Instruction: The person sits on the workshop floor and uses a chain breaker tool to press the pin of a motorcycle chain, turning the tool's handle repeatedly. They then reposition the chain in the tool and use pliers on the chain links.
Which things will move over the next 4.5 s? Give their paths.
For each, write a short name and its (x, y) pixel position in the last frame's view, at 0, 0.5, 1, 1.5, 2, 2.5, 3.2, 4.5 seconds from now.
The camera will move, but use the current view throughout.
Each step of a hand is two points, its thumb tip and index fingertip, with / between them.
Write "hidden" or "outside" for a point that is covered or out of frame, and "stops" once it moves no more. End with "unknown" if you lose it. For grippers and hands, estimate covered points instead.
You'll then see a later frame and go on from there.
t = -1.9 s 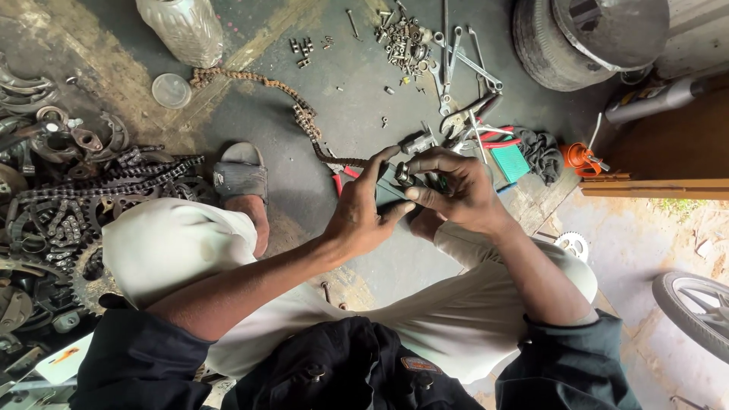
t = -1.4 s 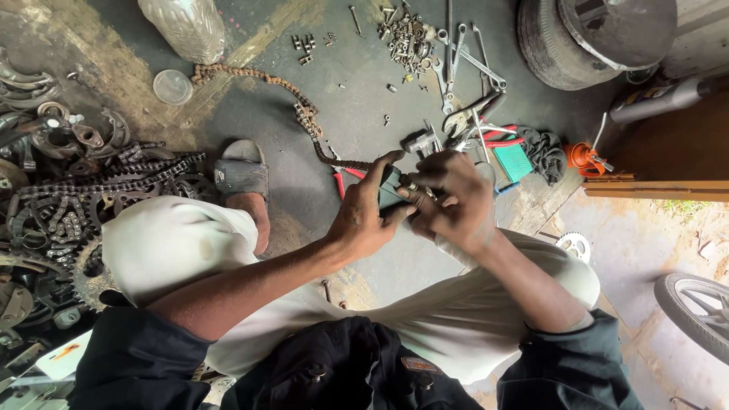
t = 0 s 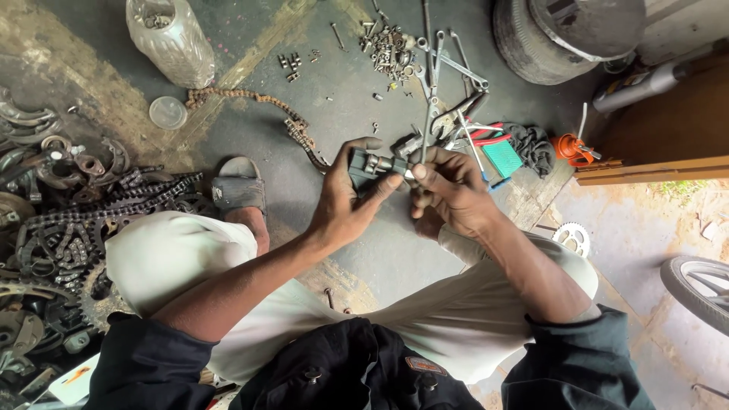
chain breaker tool: (374, 167) (375, 155) (363, 150) (367, 153) (375, 161) (365, 147) (374, 164) (368, 160)
rusty motorcycle chain: (298, 129) (299, 133) (298, 132) (317, 128) (313, 124) stops
left hand: (397, 182)/(383, 146) (391, 165)/(367, 153) (381, 166)/(358, 136) (388, 169)/(369, 139) (393, 177)/(374, 146) (383, 165)/(364, 136) (394, 183)/(373, 154) (395, 189)/(366, 148)
right hand: (421, 170)/(413, 166) (417, 171)/(423, 167) (452, 182)/(419, 174) (392, 208)/(376, 181) (437, 154)/(425, 119) (432, 219)/(391, 198) (439, 148)/(428, 118) (442, 177)/(438, 126)

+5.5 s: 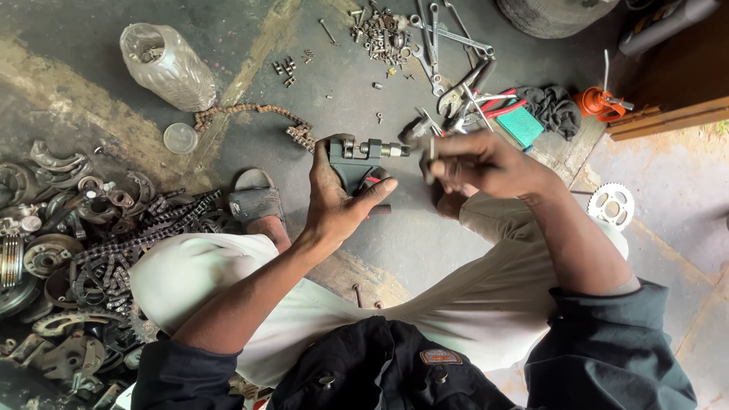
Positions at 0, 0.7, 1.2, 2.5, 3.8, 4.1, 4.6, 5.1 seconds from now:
chain breaker tool: (360, 154) (359, 100) (354, 133) (363, 138) (361, 138) (361, 136) (363, 131) (358, 137)
rusty motorcycle chain: (300, 132) (297, 142) (291, 139) (284, 146) (280, 145) (282, 144) stops
left hand: (392, 183)/(357, 145) (366, 121)/(349, 87) (381, 147)/(342, 111) (346, 125)/(348, 135) (340, 124)/(345, 137) stops
right hand: (435, 172)/(414, 128) (402, 185)/(375, 149) (414, 154)/(393, 103) (415, 175)/(405, 95) (428, 209)/(397, 143) (408, 220)/(377, 184) (404, 188)/(395, 115) (434, 217)/(404, 145)

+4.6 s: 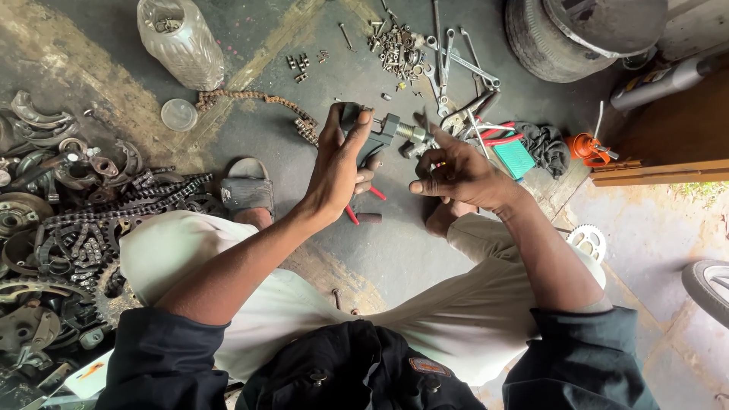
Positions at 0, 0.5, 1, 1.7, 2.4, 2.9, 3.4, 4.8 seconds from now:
chain breaker tool: (384, 130) (381, 133) (387, 134) (387, 136) (390, 139) stops
rusty motorcycle chain: (305, 125) (306, 125) (313, 122) (316, 122) (317, 121) (319, 125) (314, 122) (320, 125)
left hand: (365, 113)/(364, 127) (365, 113)/(364, 130) (373, 118)/(370, 129) (372, 117)/(371, 129) (374, 121)/(372, 132) (378, 121)/(376, 135) (385, 129)/(380, 138) (381, 124)/(376, 138)
right hand: (414, 192)/(414, 120) (444, 224)/(426, 149) (411, 208)/(399, 156) (419, 246)/(386, 189) (441, 257)/(400, 200) (434, 193)/(444, 97) (486, 171)/(468, 97) (447, 186)/(445, 107)

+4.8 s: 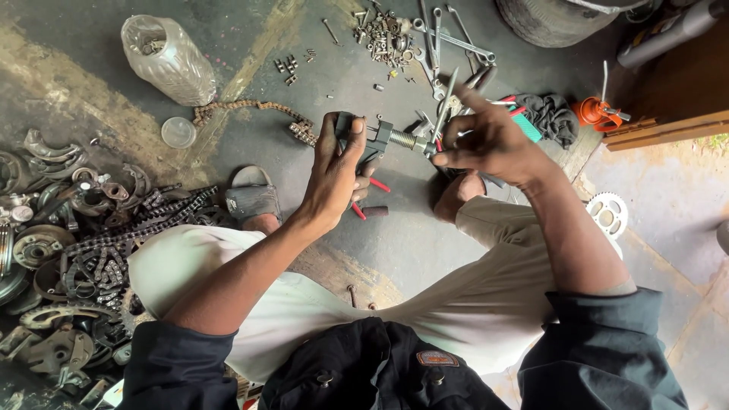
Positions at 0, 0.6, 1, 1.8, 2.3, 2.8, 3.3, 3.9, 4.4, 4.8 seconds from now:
chain breaker tool: (379, 137) (369, 130) (388, 162) (383, 201) (358, 199) (339, 219) (352, 214) (358, 232) stops
rusty motorcycle chain: (302, 130) (298, 130) (305, 132) (318, 130) (342, 116) (338, 105) (329, 108) (325, 133) (291, 145) (288, 146)
left hand: (362, 121)/(361, 135) (352, 115)/(354, 127) (375, 143)/(376, 156) (390, 201)/(381, 191) (359, 193)/(356, 187) (351, 197)/(346, 196) (356, 197)/(346, 190) (401, 168)/(376, 146) (377, 160)/(381, 155) (375, 162)/(374, 162)
right hand: (439, 175)/(429, 94) (432, 226)/(401, 193) (386, 185)/(379, 163) (377, 133)/(372, 122) (397, 147)/(369, 129) (356, 167)/(347, 150) (359, 163)/(350, 147) (394, 123)/(395, 138) (376, 137)/(377, 135) (375, 124)/(376, 149)

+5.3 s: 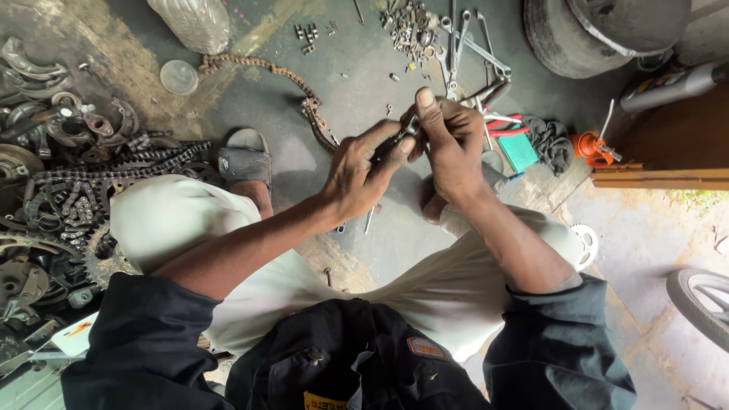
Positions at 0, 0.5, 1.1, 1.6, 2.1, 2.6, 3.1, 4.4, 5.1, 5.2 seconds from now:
rusty motorcycle chain: (312, 110) (310, 113) (309, 110) (315, 108) (320, 104) (320, 104) (325, 105) (333, 101) stops
left hand: (408, 140)/(407, 143) (409, 140)/(409, 148) (402, 137)/(407, 134) (416, 152)/(413, 152) (419, 152)/(408, 148) (419, 157)/(422, 160) (430, 149)/(421, 159) (419, 154)/(433, 123) (418, 150)/(414, 147) (419, 151)/(415, 149)
right hand: (423, 96)/(409, 128) (417, 90)/(412, 127) (418, 131)/(417, 99) (418, 146)/(416, 110) (431, 143)/(444, 99) (426, 163)/(436, 111) (439, 146)/(443, 117) (427, 155)/(436, 105) (425, 150)/(434, 116) (426, 148)/(432, 117)

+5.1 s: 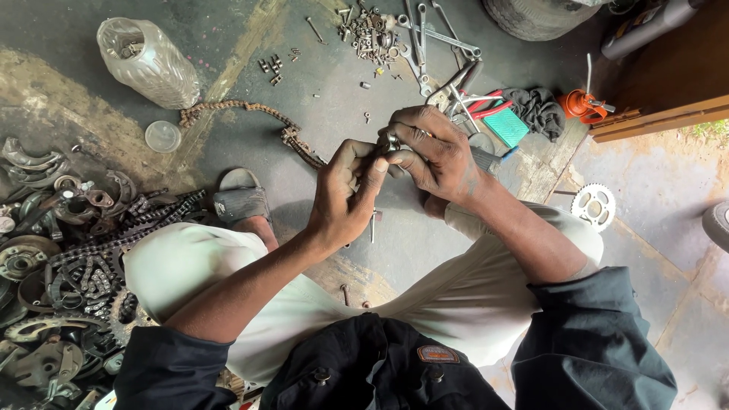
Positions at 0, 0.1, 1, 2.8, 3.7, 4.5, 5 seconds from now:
rusty motorcycle chain: (292, 137) (292, 136) (290, 143) (236, 156) (245, 153) (247, 152) (246, 146)
red-handled combination pliers: hidden hidden hidden outside (398, 162) (406, 162) (403, 158)
left hand: (383, 165)/(381, 162) (384, 165)/(381, 163) (384, 143)/(377, 142) (348, 122)/(349, 127) (344, 125)/(338, 102) (350, 123)/(341, 96) (354, 124)/(341, 99)
right hand: (389, 163)/(390, 129) (389, 161)/(389, 130) (388, 134)/(376, 127) outside (405, 182)/(398, 189) (405, 186)/(405, 190) (401, 190)/(402, 154)

